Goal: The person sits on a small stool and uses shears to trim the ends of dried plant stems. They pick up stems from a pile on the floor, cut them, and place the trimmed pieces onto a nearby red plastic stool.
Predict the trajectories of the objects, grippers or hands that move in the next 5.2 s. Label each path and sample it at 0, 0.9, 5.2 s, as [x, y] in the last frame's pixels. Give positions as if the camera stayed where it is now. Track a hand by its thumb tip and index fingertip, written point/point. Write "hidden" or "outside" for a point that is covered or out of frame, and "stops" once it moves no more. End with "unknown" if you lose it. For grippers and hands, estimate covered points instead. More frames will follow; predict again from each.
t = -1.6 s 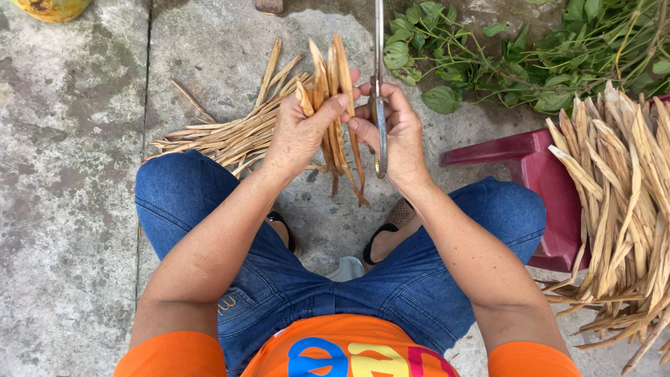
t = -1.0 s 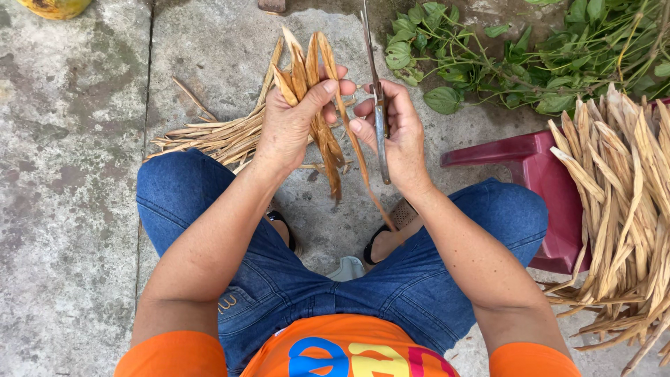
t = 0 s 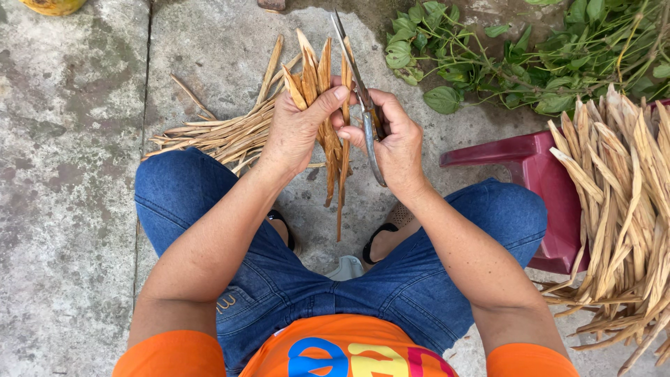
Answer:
metal shears: [364, 102] [378, 92] [445, 102]
left hand: [340, 92]/[343, 84] [338, 90]/[341, 80] [302, 69]/[302, 75]
right hand: [339, 133]/[359, 95] [346, 120]/[362, 89] [421, 83]/[436, 76]

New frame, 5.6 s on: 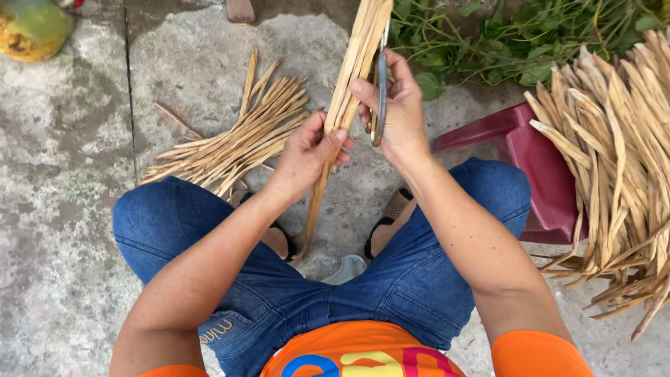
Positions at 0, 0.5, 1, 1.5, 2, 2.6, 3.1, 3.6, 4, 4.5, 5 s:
metal shears: [381, 65] [408, 48] [349, 73] [351, 54] [378, 82] [344, 103] [349, 101] [367, 80] [367, 78] [377, 75] [357, 94]
small bunch of long dried stems: [344, 105] [362, 106] [333, 119] [335, 104] [310, 115] [319, 132] [317, 132] [324, 142] [332, 143] [324, 144] [314, 139]
left hand: [341, 131]/[345, 126] [351, 152]/[362, 143] [337, 86]/[329, 68] [332, 51]/[332, 61] [315, 75]/[318, 70] [324, 99]/[327, 95] [317, 96]/[324, 96] [341, 115]/[344, 105] [330, 111]/[346, 108] [340, 118]/[335, 111] [325, 107]/[328, 102]
right hand: [355, 82]/[368, 58] [379, 63]/[388, 47] [333, 111]/[342, 76] [339, 77]/[347, 59] [362, 103]/[368, 82] [325, 133]/[342, 100] [330, 125]/[337, 107] [340, 105]/[360, 72] [342, 99]/[357, 72] [351, 95]/[362, 70] [337, 113]/[345, 92]

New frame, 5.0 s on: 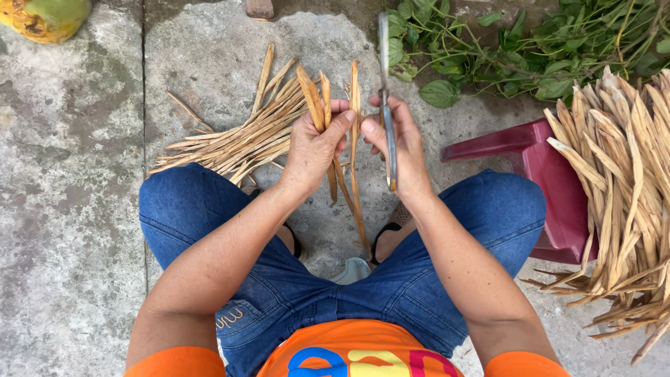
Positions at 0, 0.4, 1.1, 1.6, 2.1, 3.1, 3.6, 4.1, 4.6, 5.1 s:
metal shears: [385, 105] [366, 125] [368, 123] [374, 120] [390, 108] [406, 103] [377, 93] [396, 90] [397, 90] [357, 116]
small bunch of long dried stems: [337, 147] [333, 143] [336, 145] [334, 149] [332, 152] [345, 161] [350, 161] [346, 160] [340, 151] [323, 136]
left hand: [351, 116]/[354, 110] [342, 109]/[346, 103] [346, 113]/[350, 111] [347, 117]/[351, 115] [350, 122]/[354, 117] [363, 142]/[369, 142] [366, 151]/[371, 150] [349, 114]/[362, 130] [362, 128]/[362, 126] [334, 102]/[333, 99]
right hand: [364, 123]/[372, 101] [343, 151]/[361, 116] [342, 145]/[359, 119] [349, 142]/[367, 111] [363, 129]/[376, 110] [370, 125]/[393, 93] [354, 125]/[371, 90] [370, 112]/[377, 89] [372, 112]/[385, 86] [334, 147]/[362, 108]

